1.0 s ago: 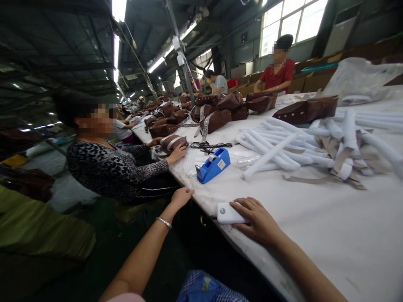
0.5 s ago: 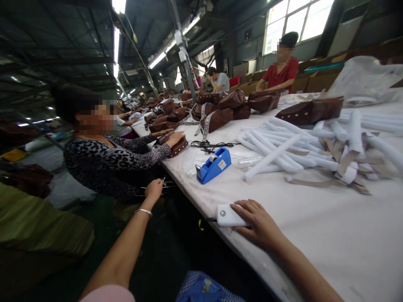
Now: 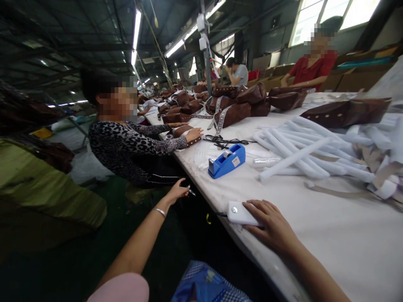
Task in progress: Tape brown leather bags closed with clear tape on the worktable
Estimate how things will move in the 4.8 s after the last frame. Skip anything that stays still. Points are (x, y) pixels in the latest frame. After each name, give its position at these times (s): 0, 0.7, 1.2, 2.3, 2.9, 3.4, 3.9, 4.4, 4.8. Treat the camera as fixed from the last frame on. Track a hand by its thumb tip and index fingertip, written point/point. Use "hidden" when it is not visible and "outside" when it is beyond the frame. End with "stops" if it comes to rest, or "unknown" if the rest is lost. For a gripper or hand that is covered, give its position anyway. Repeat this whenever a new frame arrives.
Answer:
left hand: (187, 183)/(187, 184) (196, 184)/(196, 183) (186, 190)/(185, 191) (201, 171)/(198, 169) (201, 173)/(198, 170) (200, 173)/(197, 171) (202, 171)/(199, 168) (199, 173)/(196, 171) (198, 173)/(195, 172)

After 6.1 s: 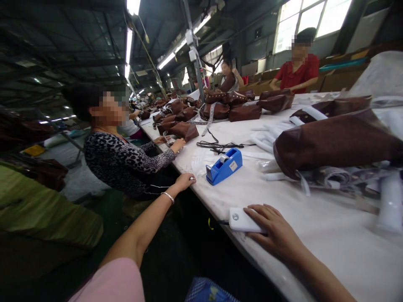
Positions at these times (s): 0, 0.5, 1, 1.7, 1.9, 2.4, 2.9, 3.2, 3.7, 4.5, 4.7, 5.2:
left hand: (196, 181)/(194, 178) (198, 179)/(196, 176) (199, 180)/(197, 177) (198, 179)/(197, 177) (198, 179)/(197, 177) (197, 179)/(196, 176) (195, 181)/(194, 180) (190, 190)/(190, 190) unknown

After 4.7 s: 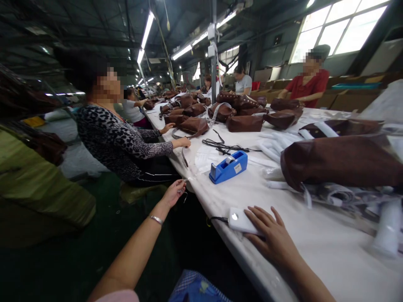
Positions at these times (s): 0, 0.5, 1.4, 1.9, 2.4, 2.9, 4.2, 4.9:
crumpled scrap of clear tape: (184, 186) hidden hidden (187, 204) hidden hidden hidden hidden
left hand: (184, 180)/(185, 181) (196, 174)/(194, 177) (223, 197)/(222, 196) (187, 188)/(187, 190) (196, 187)/(196, 187) (196, 187)/(195, 186) (201, 175)/(199, 173) (198, 176)/(196, 174)

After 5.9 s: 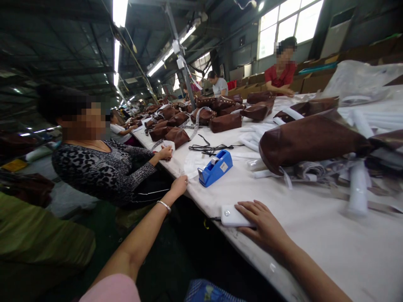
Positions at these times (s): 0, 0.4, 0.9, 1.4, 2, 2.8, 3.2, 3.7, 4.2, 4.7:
left hand: (190, 183)/(188, 180) (192, 180)/(189, 180) (190, 184)/(189, 185) (175, 196)/(176, 198) (189, 186)/(187, 185) (180, 193)/(179, 194) (190, 179)/(187, 176) (191, 182)/(189, 180) stops

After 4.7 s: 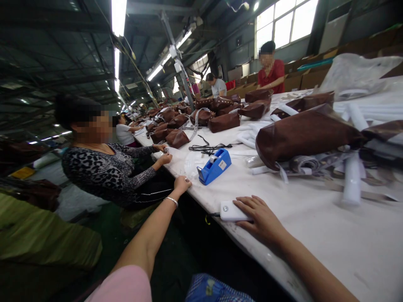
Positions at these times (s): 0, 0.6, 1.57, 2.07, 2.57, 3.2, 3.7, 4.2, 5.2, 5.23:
crumpled scrap of clear tape: hidden hidden hidden (179, 189) (164, 229) (173, 178) (178, 190) (203, 203) hidden hidden
right hand: (240, 221)/(232, 202) (239, 222)/(233, 202) (240, 221)/(233, 202) (239, 222)/(233, 202) (239, 221)/(233, 202) (240, 221)/(233, 203) (241, 221)/(232, 204) (204, 216)/(203, 198) (243, 215)/(245, 207) (245, 215)/(248, 205)

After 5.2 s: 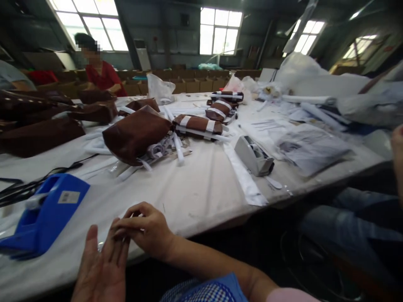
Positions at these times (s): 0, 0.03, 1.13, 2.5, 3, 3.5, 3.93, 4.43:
white power bank: (103, 239) (103, 239) (103, 239) (103, 239) (103, 239) (103, 239) (119, 224) (94, 206)
right hand: (113, 235)/(112, 224) (114, 233)/(114, 219) (127, 216)/(123, 211) (122, 226)/(113, 225) (142, 203)/(136, 204) (174, 195)/(168, 190) (177, 196)/(170, 195) (177, 197)/(171, 196)

